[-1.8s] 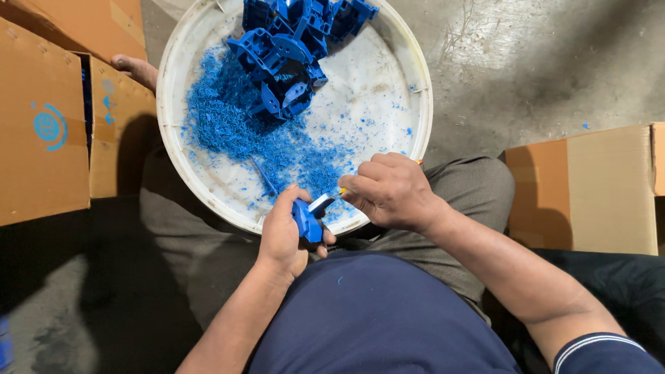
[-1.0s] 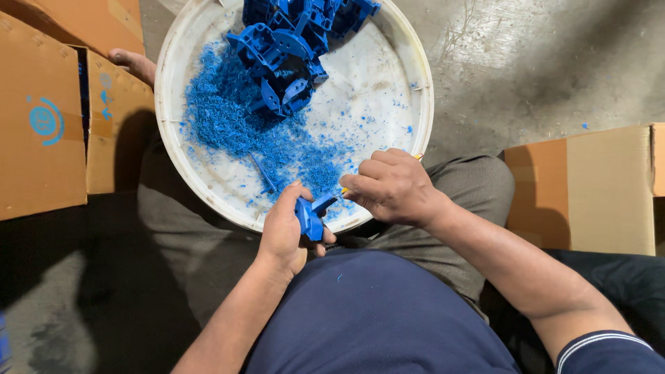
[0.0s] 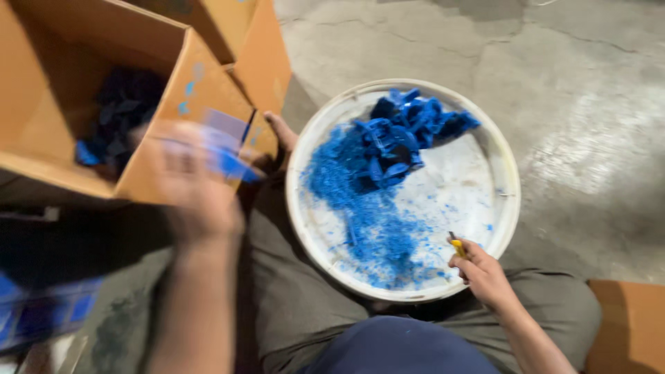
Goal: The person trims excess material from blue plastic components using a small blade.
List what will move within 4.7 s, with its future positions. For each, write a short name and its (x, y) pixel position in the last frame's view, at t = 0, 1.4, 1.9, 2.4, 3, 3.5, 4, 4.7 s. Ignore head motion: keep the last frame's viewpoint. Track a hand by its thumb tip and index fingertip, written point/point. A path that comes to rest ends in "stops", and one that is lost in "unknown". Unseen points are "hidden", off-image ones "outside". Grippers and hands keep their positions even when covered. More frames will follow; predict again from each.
blue plastic component: hidden (371, 235) (360, 246) (362, 246) (357, 254) stops
yellow utility knife: (457, 245) (379, 272) hidden hidden (382, 241) (380, 247) (378, 249) (377, 265)
left hand: (207, 159)/(212, 156) (365, 237)/(360, 224) (350, 241)/(357, 232) (351, 227)/(350, 232) stops
right hand: (449, 258)/(443, 240) (377, 266)/(375, 249) (390, 244)/(378, 234) (387, 240)/(377, 227) (357, 282)/(373, 236) (357, 286)/(373, 247) (355, 287)/(374, 249) (353, 283)/(381, 270)

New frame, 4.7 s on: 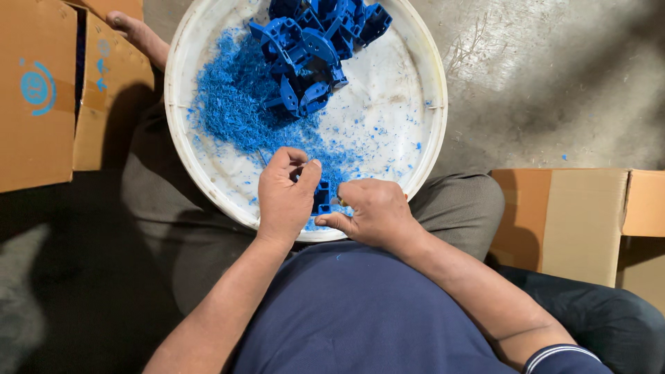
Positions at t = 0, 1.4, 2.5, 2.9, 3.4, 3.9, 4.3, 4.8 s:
blue plastic component: (320, 195) (316, 200) (317, 184) (324, 186) (315, 187) (315, 173) (316, 173) (319, 183)
yellow utility knife: (342, 202) (342, 186) (341, 177) (341, 185) (347, 182) (341, 189) (341, 194) (345, 184)
left hand: (317, 161)/(312, 164) (304, 164)/(314, 179) (297, 156)/(304, 182) (310, 159)/(311, 178) (303, 161)/(304, 177) (308, 181)/(308, 177) (309, 181)/(308, 178) (308, 166)/(313, 170)
right hand: (317, 223)/(346, 206) (319, 215)/(342, 191) (317, 205)/(339, 177) (319, 206)/(344, 188) (321, 202)/(339, 185) (314, 206)/(345, 199) (316, 204)/(347, 204) (319, 205)/(338, 188)

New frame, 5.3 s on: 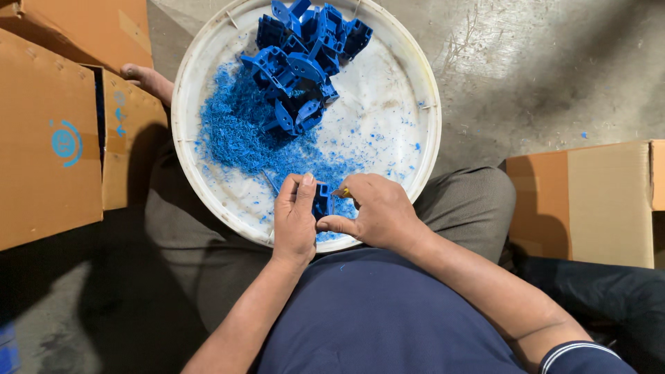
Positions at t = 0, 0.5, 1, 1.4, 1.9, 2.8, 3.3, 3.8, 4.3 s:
blue plastic component: (321, 199) (324, 204) (325, 198) (327, 196) (325, 194) (325, 192) (326, 192) (324, 190) (312, 189)
left hand: (306, 177)/(315, 192) (310, 177)/(318, 192) (313, 171)/(317, 189) (313, 170)/(318, 187) (311, 167)/(317, 185) (312, 164)/(317, 181) (312, 163)/(317, 180) (308, 161)/(315, 178) (282, 170)/(292, 173)
right hand: (321, 229)/(341, 196) (322, 237)/(344, 198) (323, 231)/(345, 203) (322, 229)/(347, 205) (323, 226)/(346, 200) (322, 229)/(345, 198) (321, 229)/(345, 199) (322, 228)/(348, 205) (327, 217)/(349, 208)

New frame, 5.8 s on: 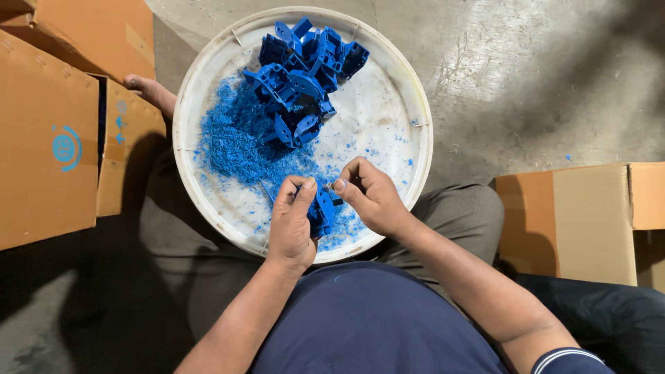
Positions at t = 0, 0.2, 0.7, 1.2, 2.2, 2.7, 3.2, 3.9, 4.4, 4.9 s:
yellow utility knife: (332, 187) (330, 189) (347, 213) (344, 203) (343, 205) (354, 205) (342, 213) (352, 210) (347, 202) (339, 205)
right hand: (338, 186)/(343, 185) (334, 190)/(342, 190) (336, 227)/(341, 212) (322, 227)/(340, 203) (325, 225)/(337, 202) (328, 232)/(341, 202) (321, 243)/(341, 212) (332, 222)/(337, 210) (330, 222)/(335, 198) (317, 249)/(334, 207)

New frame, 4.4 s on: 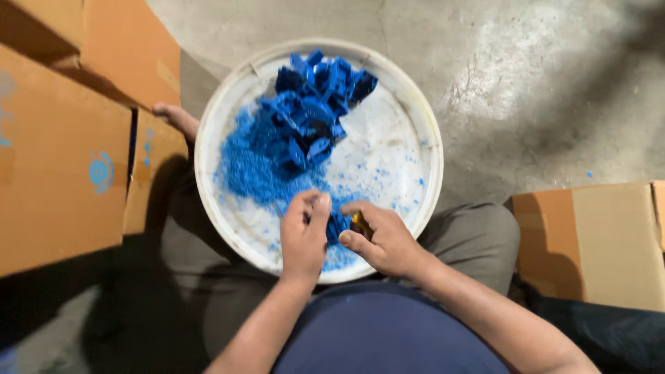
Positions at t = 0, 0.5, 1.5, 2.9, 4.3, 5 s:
blue plastic component: (334, 221) (330, 235) (329, 235) (328, 230) (333, 227) (335, 228)
yellow utility knife: (356, 219) (349, 222) (347, 228) (348, 244) (352, 222) (351, 227)
left hand: (323, 202)/(326, 201) (326, 206)/(326, 203) (326, 208)/(322, 202) (320, 203)/(318, 203) (320, 201)/(325, 220) (326, 202)/(327, 223)
right hand: (340, 239)/(344, 215) (327, 264)/(343, 224) (324, 263)/(348, 235) (325, 255)/(353, 245) (330, 257)/(351, 223) (329, 257)/(354, 231)

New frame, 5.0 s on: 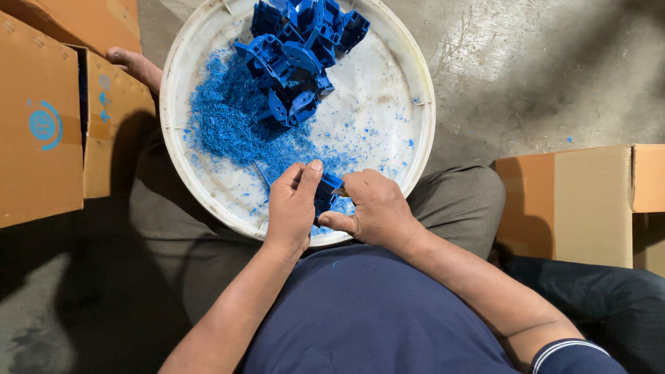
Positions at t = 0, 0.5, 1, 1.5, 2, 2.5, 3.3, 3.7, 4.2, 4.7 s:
blue plastic component: (325, 193) (317, 180) (319, 176) (320, 175) (312, 196) (315, 196) (317, 192) (305, 186) (316, 194) (315, 196)
left hand: (316, 165)/(317, 188) (303, 166)/(312, 171) (315, 188)/(316, 187) (318, 179)/(313, 180) (303, 160)/(304, 180) (306, 160)/(304, 183) (310, 161)/(305, 185) (323, 171)/(313, 173) (318, 167)/(314, 182) (318, 167)/(314, 184)
right hand: (320, 224)/(346, 196) (328, 204)/(347, 199) (322, 204)/(352, 199) (323, 205)/(348, 203) (334, 200)/(328, 194) (332, 203)/(327, 197) (331, 198)/(329, 190) (348, 185)/(338, 174) (318, 224)/(335, 189) (318, 230)/(335, 190)

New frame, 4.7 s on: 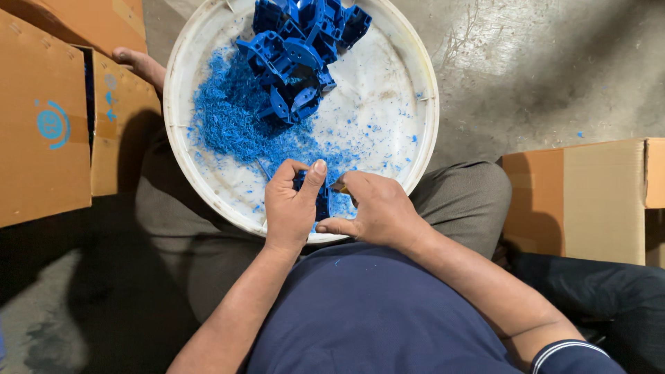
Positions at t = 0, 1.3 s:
yellow utility knife: (341, 188) (339, 207)
right hand: (321, 229)/(338, 189) (319, 224)/(342, 206)

